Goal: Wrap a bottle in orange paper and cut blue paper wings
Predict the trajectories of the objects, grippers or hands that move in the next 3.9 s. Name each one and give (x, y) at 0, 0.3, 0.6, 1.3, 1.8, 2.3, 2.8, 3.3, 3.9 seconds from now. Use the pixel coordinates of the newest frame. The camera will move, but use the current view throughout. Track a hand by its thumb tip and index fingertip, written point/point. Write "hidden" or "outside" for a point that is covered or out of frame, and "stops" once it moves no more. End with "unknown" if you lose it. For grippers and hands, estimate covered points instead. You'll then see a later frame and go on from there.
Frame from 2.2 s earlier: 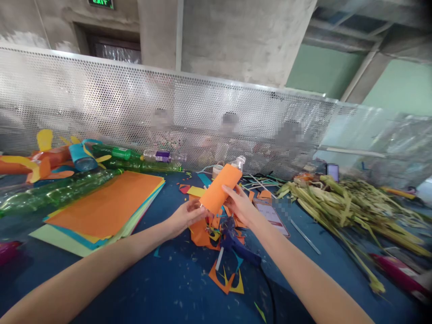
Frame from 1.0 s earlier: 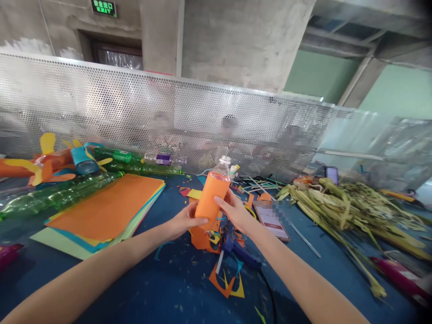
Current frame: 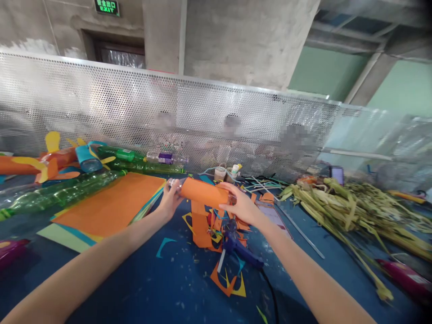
plastic bottle wrapped in orange paper: (203, 193) (204, 194) (203, 195) (203, 191) (194, 190) (193, 193) (207, 204) stops
blue hot glue gun: (238, 248) (238, 248) (238, 248) (238, 248) (238, 248) (249, 204) (229, 224) (228, 225) (226, 225)
right hand: (221, 206)/(220, 185) (222, 206)/(218, 186) (221, 205)/(218, 187) (221, 202)/(225, 178) (242, 248)/(248, 240) (244, 215)/(241, 220) (222, 232)/(221, 237) (220, 231)/(219, 227) (218, 231)/(218, 231)

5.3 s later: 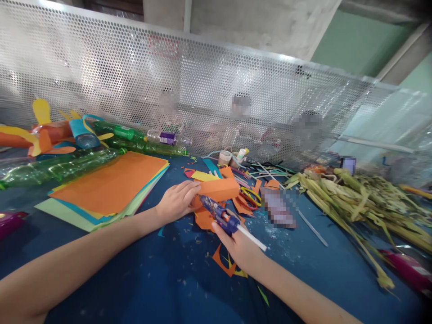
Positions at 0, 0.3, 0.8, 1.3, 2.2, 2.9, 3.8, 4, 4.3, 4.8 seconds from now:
plastic bottle wrapped in orange paper: (215, 191) (215, 191) (214, 190) (215, 191) (211, 188) (210, 188) (204, 175) (208, 179) (218, 193) (221, 198)
blue hot glue gun: (223, 216) (223, 217) (227, 213) (224, 216) hidden (251, 199) (235, 213) (236, 219) (244, 226) (244, 226)
left hand: (199, 207)/(201, 189) (199, 207)/(202, 190) (201, 207)/(200, 189) (199, 206)/(201, 189) (200, 205)/(198, 185) (200, 204)/(198, 185) (194, 191)/(188, 173) (196, 195)/(192, 176) (201, 206)/(202, 186) (201, 212)/(205, 191)

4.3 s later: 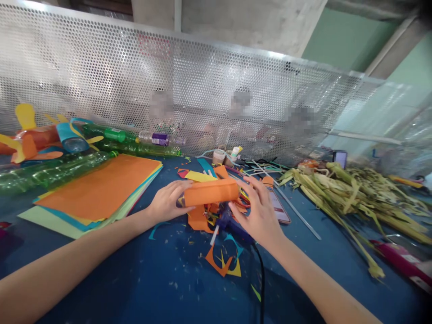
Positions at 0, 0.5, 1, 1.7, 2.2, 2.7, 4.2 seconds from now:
plastic bottle wrapped in orange paper: (210, 193) (212, 198) (213, 199) (213, 203) (213, 203) (214, 201) (213, 206)
left hand: (193, 206)/(193, 186) (193, 212)/(196, 192) (193, 212)/(197, 192) (192, 215)/(198, 198) (192, 214)/(198, 198) (193, 213)/(197, 193) (190, 212)/(197, 214)
right hand: (234, 203)/(238, 183) (229, 209)/(228, 191) (229, 209)/(227, 193) (224, 215)/(219, 196) (236, 202)/(235, 199) (239, 198)/(237, 189) (225, 214)/(226, 195)

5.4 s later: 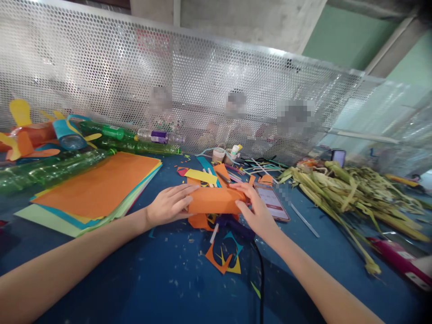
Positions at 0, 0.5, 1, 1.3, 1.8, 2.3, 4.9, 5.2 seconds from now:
plastic bottle wrapped in orange paper: (215, 201) (215, 199) (210, 207) (210, 206) (213, 193) (216, 187) (174, 167) (172, 171)
blue hot glue gun: (232, 225) (232, 225) (232, 225) (232, 225) (232, 225) (232, 225) (235, 178) (233, 177)
left hand: (194, 214)/(193, 201) (193, 213)/(193, 201) (192, 214)/(196, 219) (192, 212)/(196, 215) (193, 208)/(194, 184) (189, 190)/(181, 166) (160, 170)/(151, 159) (189, 219)/(195, 202)
right hand: (239, 201)/(234, 187) (245, 195)/(240, 182) (215, 217)/(219, 192) (223, 214)/(221, 192) (236, 197)/(239, 180) (241, 193)/(241, 180) (239, 185)/(235, 174) (208, 211)/(206, 207)

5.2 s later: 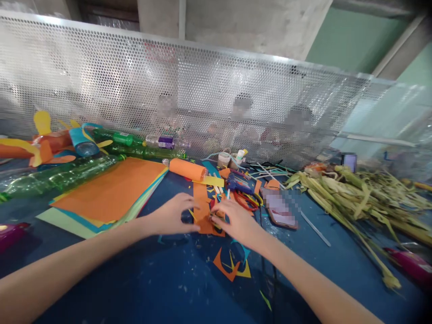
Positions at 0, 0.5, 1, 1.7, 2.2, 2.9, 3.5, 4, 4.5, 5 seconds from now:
long orange paper strip: (202, 208) (198, 207) (201, 217) (196, 231) (196, 219) (208, 213) (229, 214) (226, 203) (213, 224) (257, 191)
small orange paper rectangle: hidden hidden hidden hidden (183, 241) (183, 241) (183, 241) (181, 234) (196, 230) hidden
bunch of colored paper scraps: (216, 209) (216, 209) (216, 209) (216, 209) (216, 209) (216, 209) (216, 209) (204, 217) (216, 215) (225, 214)
left hand: (196, 225)/(202, 208) (200, 234)/(204, 235) (195, 213)/(198, 211) (193, 219)/(198, 202) (191, 208)/(188, 187) (196, 220)/(199, 199) (199, 225)/(203, 220) (194, 230)/(203, 227) (205, 224)/(210, 219) (213, 207)/(220, 210)
right hand: (215, 217)/(213, 213) (208, 232)/(207, 233) (212, 243)/(210, 242) (198, 266)/(195, 265) (203, 244)/(193, 229) (216, 213)/(212, 210) (227, 202)/(224, 192) (229, 200)/(225, 197) (218, 215)/(215, 214) (257, 184)/(256, 187)

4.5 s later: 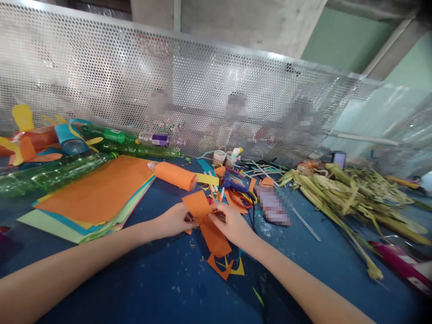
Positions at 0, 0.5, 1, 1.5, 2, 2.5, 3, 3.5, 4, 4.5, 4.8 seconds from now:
long orange paper strip: (208, 222) (251, 189) (255, 189) (253, 188) (253, 188) (235, 197) (254, 184) (258, 182) (251, 185) (223, 206) (225, 204)
bunch of colored paper scraps: (210, 214) (219, 212) (221, 200) (221, 209) (213, 198) (217, 197) (218, 200) (213, 198) (215, 196) (204, 207) (209, 196)
left hand: (200, 223)/(204, 217) (208, 205)/(214, 209) (217, 190)/(225, 184) (226, 231)/(225, 204) (209, 191)/(212, 188) (215, 205)/(222, 185) (222, 219)/(226, 194) (215, 191)/(219, 187) (221, 218)/(225, 199) (199, 214)/(205, 207) (193, 214)/(194, 213)
right hand: (213, 214)/(209, 212) (252, 182)/(250, 185) (257, 181)/(255, 180) (256, 181)/(255, 182) (254, 181)/(253, 182) (237, 190)/(241, 188) (261, 180)/(261, 176) (263, 180)/(264, 177) (259, 182)/(260, 176) (227, 200)/(220, 197) (229, 200)/(222, 198)

